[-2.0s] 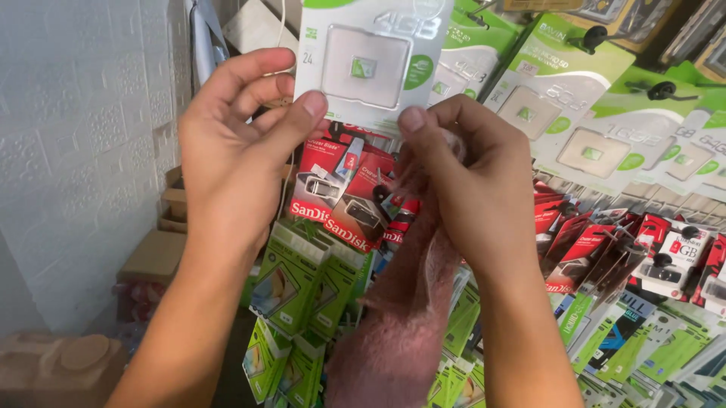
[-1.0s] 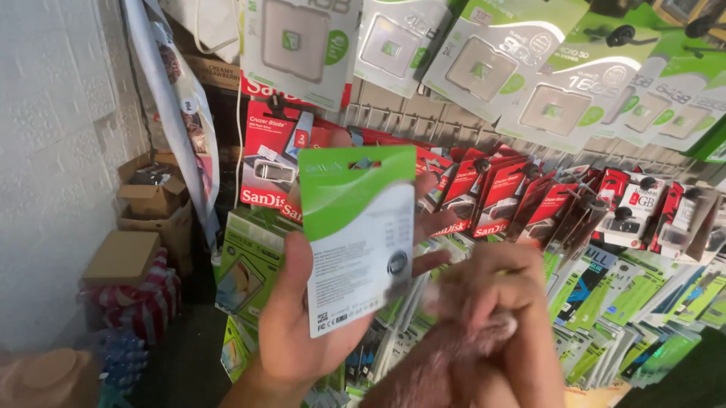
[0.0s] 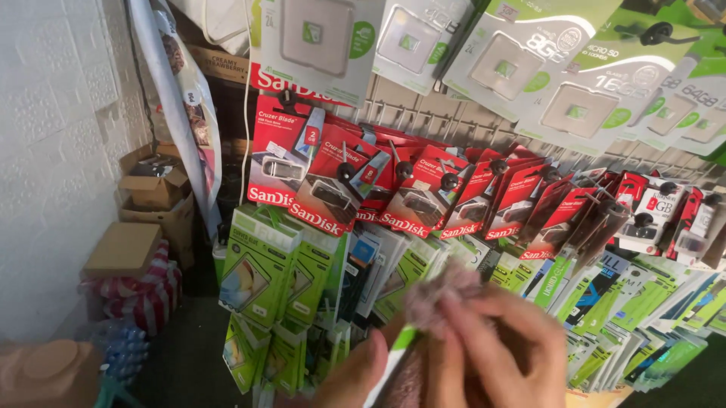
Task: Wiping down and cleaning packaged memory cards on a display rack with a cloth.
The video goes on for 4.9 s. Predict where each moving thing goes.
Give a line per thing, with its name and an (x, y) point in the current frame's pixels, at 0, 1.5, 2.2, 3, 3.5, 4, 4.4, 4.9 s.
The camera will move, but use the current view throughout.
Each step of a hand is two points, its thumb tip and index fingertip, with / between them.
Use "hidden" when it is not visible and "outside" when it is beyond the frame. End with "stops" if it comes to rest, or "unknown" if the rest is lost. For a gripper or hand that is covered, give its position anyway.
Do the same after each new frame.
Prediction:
pink fluffy cloth: (422, 334) (494, 339) (467, 373) (360, 381) (414, 326) (407, 328) (397, 377) (446, 362)
green and white 4GB memory card pack: (395, 357) (435, 361) (375, 346) (365, 299) (396, 349) (351, 338) (355, 325) (428, 234)
left hand: (328, 312)/(384, 283) (422, 375)/(456, 320) (392, 380)/(369, 254) (275, 291)/(346, 258) (344, 300)/(401, 285) (272, 312)/(306, 293) (279, 294)/(303, 284) (365, 256)/(378, 205)
right hand: (384, 341)/(400, 346) (493, 327)/(509, 324) (451, 381)/(458, 347) (337, 401)/(353, 401) (384, 343)/(400, 330) (394, 354)/(396, 344) (389, 376)/(409, 366) (459, 295)/(451, 287)

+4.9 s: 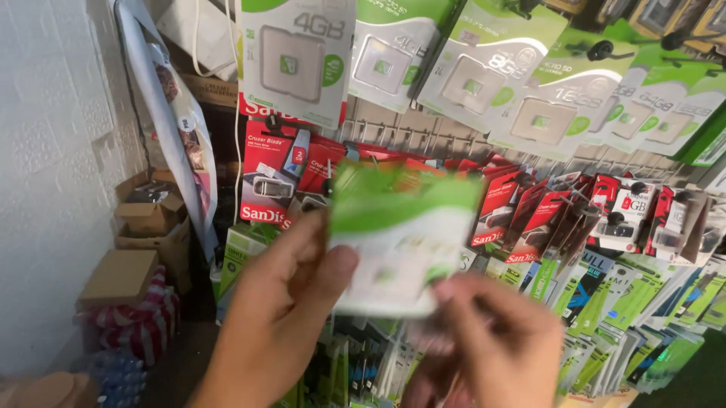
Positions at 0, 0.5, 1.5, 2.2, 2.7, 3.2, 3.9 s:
pink fluffy cloth: (433, 363) (442, 269) (436, 244) (446, 292) (447, 319) (404, 298) (385, 322)
green and white 4GB memory card pack: (399, 240) (419, 25) (398, 44) (388, 98) stops
green and white 4GB memory card pack: (295, 51) (295, 51) (300, 43) (271, 39) (408, 262) (440, 263) (418, 289)
left hand: (347, 264)/(358, 217) (368, 101)/(353, 54) (257, 77)/(212, 31) (235, 78)/(231, 48) (386, 323)/(409, 230) (380, 267)/(435, 247) (343, 284)/(404, 282)
right hand: (442, 298)/(435, 291) (466, 71)/(454, 79) (431, 66)/(436, 91) (502, 152)/(483, 159) (482, 288)/(513, 271) (421, 278)/(422, 250) (364, 333)/(369, 313)

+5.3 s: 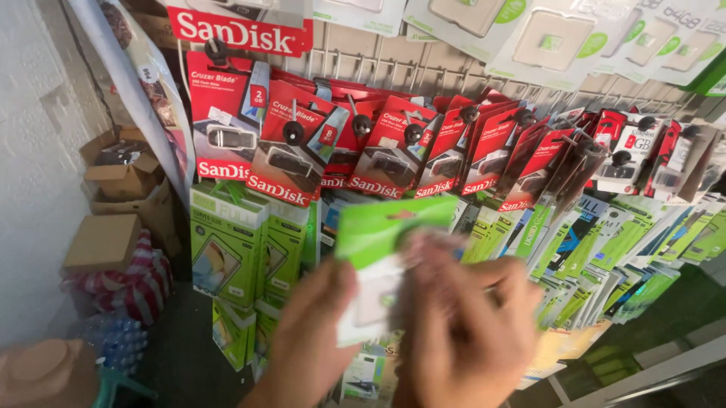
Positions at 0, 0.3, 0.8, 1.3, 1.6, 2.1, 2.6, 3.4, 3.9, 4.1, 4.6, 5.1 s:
pink fluffy cloth: (417, 283) (380, 289) (420, 308) (414, 322) (381, 357) (328, 322) (285, 320) (331, 311) (338, 327) (362, 304) (356, 290) (373, 319)
green and white 4GB memory card pack: (383, 266) (413, 263) (383, 285) (353, 247) (347, 242) (351, 241) (358, 254) (328, 246) (323, 229) (323, 238) (372, 259) (313, 296)
left hand: (347, 272)/(393, 253) (345, 282)/(369, 267) (353, 286)/(377, 273) (325, 253)/(354, 230) (315, 236)/(340, 212) (288, 240)/(355, 181) (285, 229)/(357, 228) (282, 237)/(326, 159) (269, 221)/(297, 138) (278, 238)/(297, 154) (313, 266)/(370, 192) (273, 287)/(342, 198)
right hand: (420, 267)/(429, 244) (391, 289)/(386, 263) (429, 254)/(430, 229) (417, 295)/(422, 272) (428, 302)/(407, 271) (318, 346)/(325, 320) (287, 316)/(310, 335) (337, 313)/(333, 300) (342, 317)/(346, 299) (358, 300)/(362, 280) (356, 295)/(368, 276) (367, 275)/(376, 256)

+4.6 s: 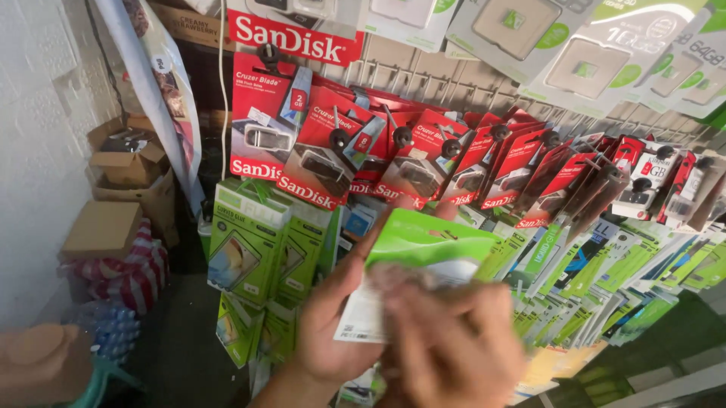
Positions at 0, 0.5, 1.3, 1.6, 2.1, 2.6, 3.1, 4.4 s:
pink fluffy cloth: (395, 295) (414, 322) (423, 330) (349, 340) (419, 381) (438, 352) (445, 264) (427, 233)
green and white 4GB memory card pack: (417, 266) (372, 296) (391, 300) (365, 251) (393, 256) (443, 132) outside outside
left hand: (365, 270)/(414, 205) (338, 287)/(396, 209) (370, 310)/(433, 231) (309, 259)/(356, 188) (361, 295)/(382, 203) (366, 191)/(359, 150) outside outside
right hand: (393, 300)/(407, 282) (407, 281)/(419, 264) (437, 278)/(453, 259) (352, 349)/(346, 338) (378, 343)/(399, 336) (476, 217)/(471, 214) (509, 29)/(490, 59) (416, 27)/(426, 72)

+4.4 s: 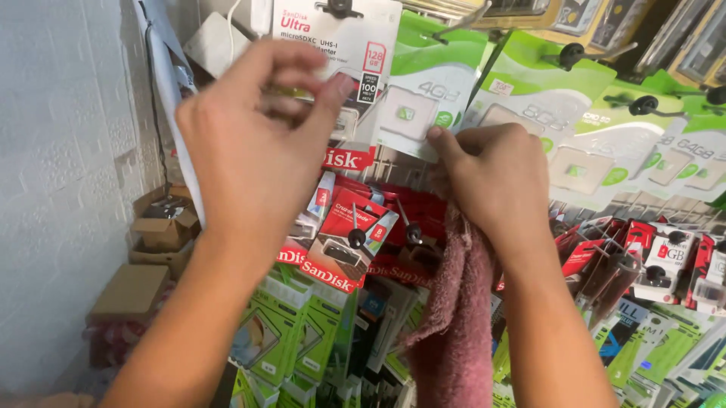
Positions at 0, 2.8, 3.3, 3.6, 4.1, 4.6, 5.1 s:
pink fluffy cloth: (456, 317) (573, 256) (552, 266) (568, 256) (616, 260) (516, 215) (503, 243)
green and white 4GB memory card pack: (422, 96) (436, 85) stops
left hand: (341, 83)/(326, 60) (448, 89)/(440, 92) (539, 192)/(543, 144) (542, 202)/(536, 159) (532, 199)/(528, 128) (523, 188)/(531, 138) (505, 182)/(507, 147)
right hand: (445, 129)/(454, 163) (617, 82)/(649, 89) (593, 84)/(634, 84) (587, 65)/(618, 58) (665, 37)/(700, 40) outside/(560, 14) (473, 12)/(513, 18)

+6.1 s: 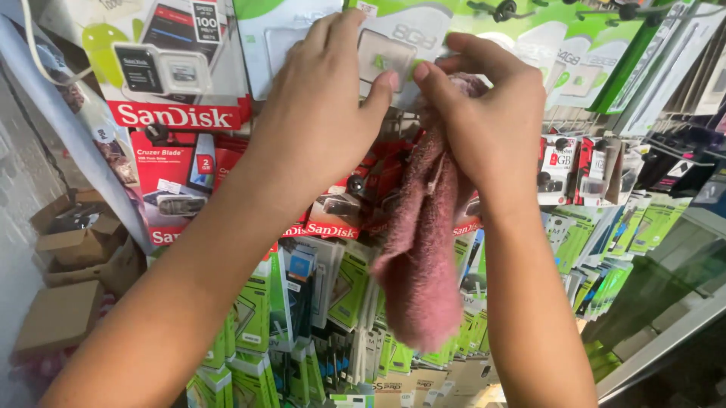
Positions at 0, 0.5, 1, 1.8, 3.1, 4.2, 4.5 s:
pink fluffy cloth: (425, 227) (415, 235) (419, 229) (433, 211) (470, 249) (441, 268) (430, 287)
green and white 8GB memory card packs: (397, 40) (394, 47) (395, 55) (392, 49) (423, 54) (443, 45) (458, 32)
left hand: (384, 79)/(358, 9) (390, 100)/(345, 113) (389, 86)/(393, 101) (380, 94)/(386, 127) (389, 75)/(373, 27) (404, 76)/outside (416, 59)/outside
right hand: (422, 78)/(449, 45) (403, 101)/(433, 71) (426, 82)/(441, 74) (415, 59)/(424, 55) (460, 71)/(446, 55) (461, 78)/(508, 7) (465, 65)/(489, 24)

